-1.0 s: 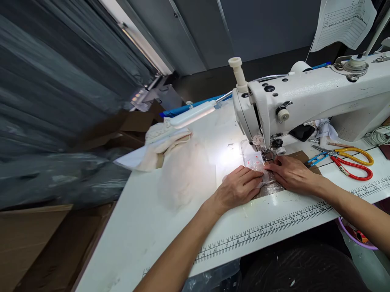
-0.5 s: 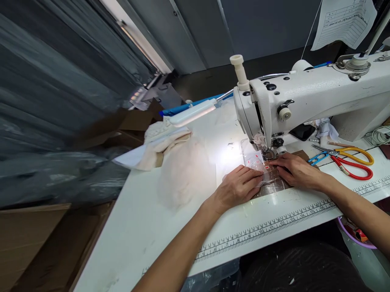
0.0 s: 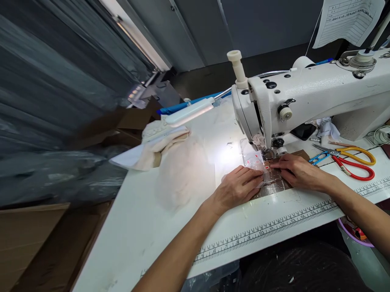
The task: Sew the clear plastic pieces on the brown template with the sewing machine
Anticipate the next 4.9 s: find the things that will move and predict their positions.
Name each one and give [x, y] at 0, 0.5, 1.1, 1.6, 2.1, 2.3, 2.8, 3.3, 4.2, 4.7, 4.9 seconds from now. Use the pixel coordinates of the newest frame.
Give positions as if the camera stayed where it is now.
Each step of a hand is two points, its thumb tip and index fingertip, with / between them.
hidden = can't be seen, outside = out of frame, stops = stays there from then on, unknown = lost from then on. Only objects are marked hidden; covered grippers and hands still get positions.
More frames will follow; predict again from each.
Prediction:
sheer translucent piece: [266, 175] [267, 176] [266, 176] [262, 176] [263, 175] [264, 175] [265, 171] [262, 170] [260, 166] [265, 172] [265, 172]
left hand: [260, 183]/[264, 180] [262, 183]/[266, 180] [262, 182]/[267, 179] [256, 174]/[260, 166] [259, 177]/[262, 166] [261, 177]/[263, 164] [262, 172]/[261, 161] [261, 169]/[260, 158] [256, 166]/[257, 157] [259, 182]/[264, 180] [260, 178]/[263, 180]
right hand: [281, 171]/[265, 170] [280, 171]/[265, 171] [280, 176]/[264, 176] [281, 178]/[265, 181] [280, 179]/[264, 179] [280, 179]/[264, 179] [278, 176]/[263, 175] [275, 173]/[262, 170] stops

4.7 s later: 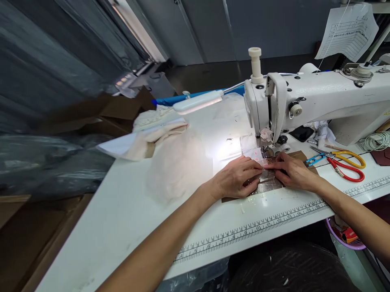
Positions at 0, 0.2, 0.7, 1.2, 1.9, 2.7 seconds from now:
sheer translucent piece: [264, 169] [265, 168] [264, 168] [264, 168] [263, 166] [261, 158]
left hand: [259, 178]/[263, 177] [260, 174]/[262, 176] [260, 173]/[262, 176] [260, 177]/[262, 177] [259, 178]/[265, 167] [260, 176]/[260, 162]
right hand: [275, 170]/[263, 167] [275, 170]/[262, 167] [275, 170]/[262, 167] [275, 170]/[262, 166] [272, 165]/[263, 160] [272, 160]/[268, 161]

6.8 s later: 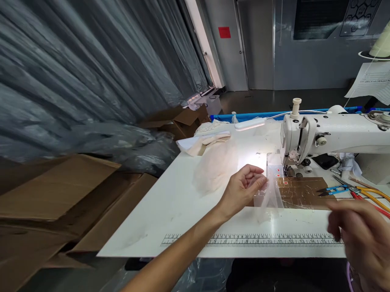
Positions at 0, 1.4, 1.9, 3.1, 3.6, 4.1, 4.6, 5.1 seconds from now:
sheer translucent piece: [270, 195] [284, 184] [287, 184] [286, 186] [287, 187] [283, 185] [284, 186] [283, 183]
left hand: [267, 179]/[264, 176] [282, 184]/[284, 171] [282, 185]/[284, 188] [284, 186]/[283, 188] [285, 187]/[284, 189] [281, 179]/[281, 180] [283, 183]/[283, 178] [281, 179]/[284, 172]
right hand: [328, 217]/[312, 206] [290, 184]/[287, 184] [295, 182]/[289, 182] [293, 186]/[283, 179] [295, 189]/[284, 185] [295, 192]/[283, 189] [295, 191]/[284, 188] [294, 191]/[283, 184]

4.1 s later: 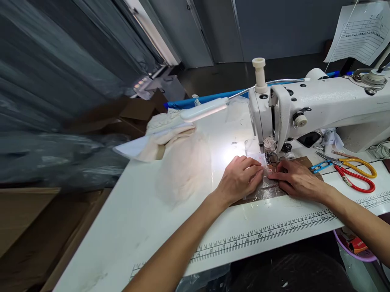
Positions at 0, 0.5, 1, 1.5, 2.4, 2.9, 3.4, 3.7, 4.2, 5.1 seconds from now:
left hand: [262, 170]/[263, 170] [266, 173]/[266, 166] [264, 168]/[266, 159] [264, 171]/[268, 162] [265, 171]/[267, 162] [265, 171]/[267, 161] [260, 175]/[263, 172] [262, 175]/[266, 176] [263, 181]/[265, 182] [262, 186]/[267, 177]
right hand: [280, 179]/[267, 178] [280, 178]/[268, 177] [278, 178]/[267, 173] [277, 178]/[265, 174] [278, 177]/[265, 174] [277, 176]/[265, 174] [278, 175]/[266, 171] [278, 175]/[266, 171] [278, 176]/[266, 172] [277, 175]/[266, 169]

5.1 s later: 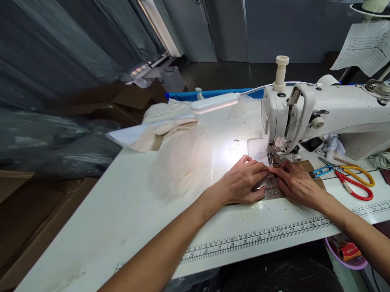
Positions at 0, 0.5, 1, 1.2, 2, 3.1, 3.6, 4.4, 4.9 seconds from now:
sheer translucent piece: [269, 170] [268, 168] [268, 162] [266, 159] [264, 151] [261, 142] [257, 122] [252, 96] [252, 96]
left hand: [264, 187]/[269, 178] [264, 183]/[270, 173] [268, 181]/[268, 168] [268, 180]/[267, 167] [269, 175]/[271, 157] [261, 151]/[259, 148] unknown
right hand: [279, 177]/[268, 169] [278, 176]/[269, 170] [280, 172]/[271, 168] [283, 161]/[281, 170] [300, 177]/[292, 171] [299, 179]/[291, 173] [297, 181]/[289, 175] [300, 183]/[290, 177] [296, 186]/[290, 177]

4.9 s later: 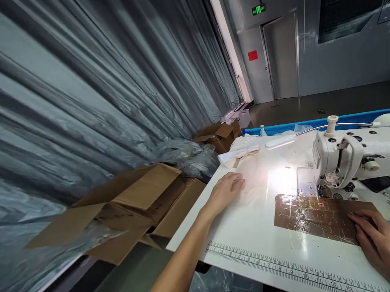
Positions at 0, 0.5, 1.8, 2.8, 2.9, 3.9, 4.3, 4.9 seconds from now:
sheer translucent piece: hidden [253, 180] [319, 221] [309, 211] [311, 212] [315, 214] [316, 213] [309, 210]
left hand: [243, 180]/[244, 177] [244, 177]/[244, 180] [311, 222]/[319, 226] [296, 190]/[300, 190] [305, 196]/[309, 199] [312, 203]/[311, 202] [312, 201]/[311, 198] [310, 200]/[309, 198]
right hand: [355, 229]/[345, 214] [355, 229]/[345, 214] [362, 222]/[348, 210] [332, 200]/[325, 196] [333, 199]/[325, 197] [335, 267]/[336, 276] [340, 257]/[342, 265] [319, 255]/[313, 247]

